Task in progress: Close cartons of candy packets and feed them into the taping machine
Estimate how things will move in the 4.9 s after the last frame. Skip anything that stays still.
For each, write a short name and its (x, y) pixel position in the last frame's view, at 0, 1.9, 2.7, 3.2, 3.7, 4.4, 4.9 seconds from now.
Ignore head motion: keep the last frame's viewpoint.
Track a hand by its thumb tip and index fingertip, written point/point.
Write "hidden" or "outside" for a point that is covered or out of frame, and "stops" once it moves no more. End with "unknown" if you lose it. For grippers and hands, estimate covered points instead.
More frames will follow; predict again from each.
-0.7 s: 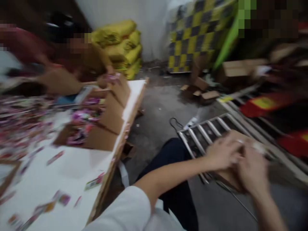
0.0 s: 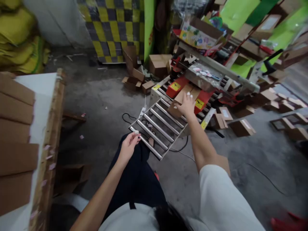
brown cardboard candy carton: (16, 176) (159, 130) (154, 133) (157, 131) (154, 132) (153, 134) (157, 136)
right hand: (175, 102)/(185, 95) (184, 120)/(181, 117) (168, 116)/(167, 118) (161, 126)/(165, 116) (152, 131)/(154, 129) (159, 129)/(163, 119) (158, 127)/(165, 115)

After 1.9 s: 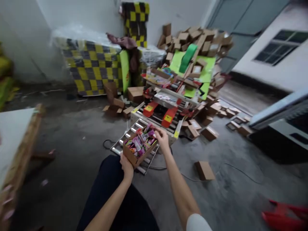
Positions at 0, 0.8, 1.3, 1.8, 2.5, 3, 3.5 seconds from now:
brown cardboard candy carton: (140, 145) (137, 150) (139, 148) (137, 150) (136, 152) (140, 153) (143, 149)
right hand: (156, 131)/(155, 129) (146, 132)/(147, 134) (141, 141)/(143, 132) (134, 148)/(136, 146) (140, 144)/(142, 135) (139, 142)/(143, 131) (134, 169)/(137, 148)

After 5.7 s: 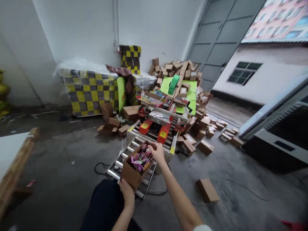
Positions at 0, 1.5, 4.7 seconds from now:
brown cardboard candy carton: (138, 165) (146, 166) hidden
brown cardboard candy carton: hidden outside (136, 165)
left hand: (125, 179)/(125, 177) (143, 171)/(144, 169) (128, 170)/(127, 158)
right hand: (148, 146)/(150, 144) (149, 158)/(152, 149) (153, 153)/(152, 144)

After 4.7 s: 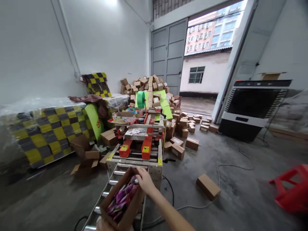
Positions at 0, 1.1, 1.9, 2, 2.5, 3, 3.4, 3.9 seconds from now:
brown cardboard candy carton: (123, 200) (119, 206) (119, 201) (119, 201) (119, 199) (124, 204) (126, 196) (137, 148)
left hand: (112, 213)/(108, 197) (123, 204)/(126, 201) (124, 208)/(125, 196) (124, 208)/(124, 196) (123, 201)/(125, 195) (119, 187)/(118, 180) (121, 190)/(121, 181) outside
right hand: (137, 176)/(134, 166) (126, 177)/(127, 178) (127, 175)/(130, 172) (127, 175)/(130, 172) (124, 179)/(132, 169) (121, 187)/(122, 173) (115, 228)/(120, 189) (127, 161)/(129, 149)

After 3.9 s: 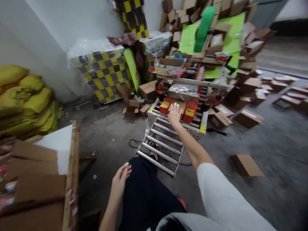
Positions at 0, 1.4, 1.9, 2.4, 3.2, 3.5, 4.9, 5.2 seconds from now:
brown cardboard candy carton: (31, 202) outside (168, 150) (164, 150) (165, 157) (166, 155) hidden hidden
brown cardboard candy carton: (28, 171) (28, 171) (28, 171) (28, 171) (28, 171) (28, 171) outside outside
right hand: (166, 117)/(170, 107) (101, 175)/(99, 181) (180, 133)/(177, 128) (167, 132)/(167, 133) (168, 141)/(165, 140) (160, 161)/(163, 144) (23, 222)/(17, 228) outside

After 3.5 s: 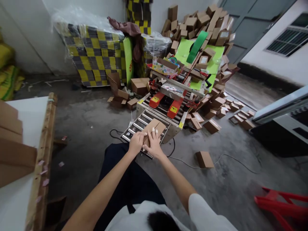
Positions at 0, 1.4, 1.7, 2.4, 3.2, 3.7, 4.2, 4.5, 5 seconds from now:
brown cardboard candy carton: (15, 164) outside outside (160, 136) (151, 137) (152, 136) stops
left hand: (143, 134)/(146, 135) outside unknown
right hand: (144, 144)/(149, 130) outside outside (171, 124)/(168, 123) (156, 128)/(157, 125) (154, 127)/(152, 129) (152, 130)/(151, 130) (150, 128)/(151, 129) (156, 132)/(163, 123)

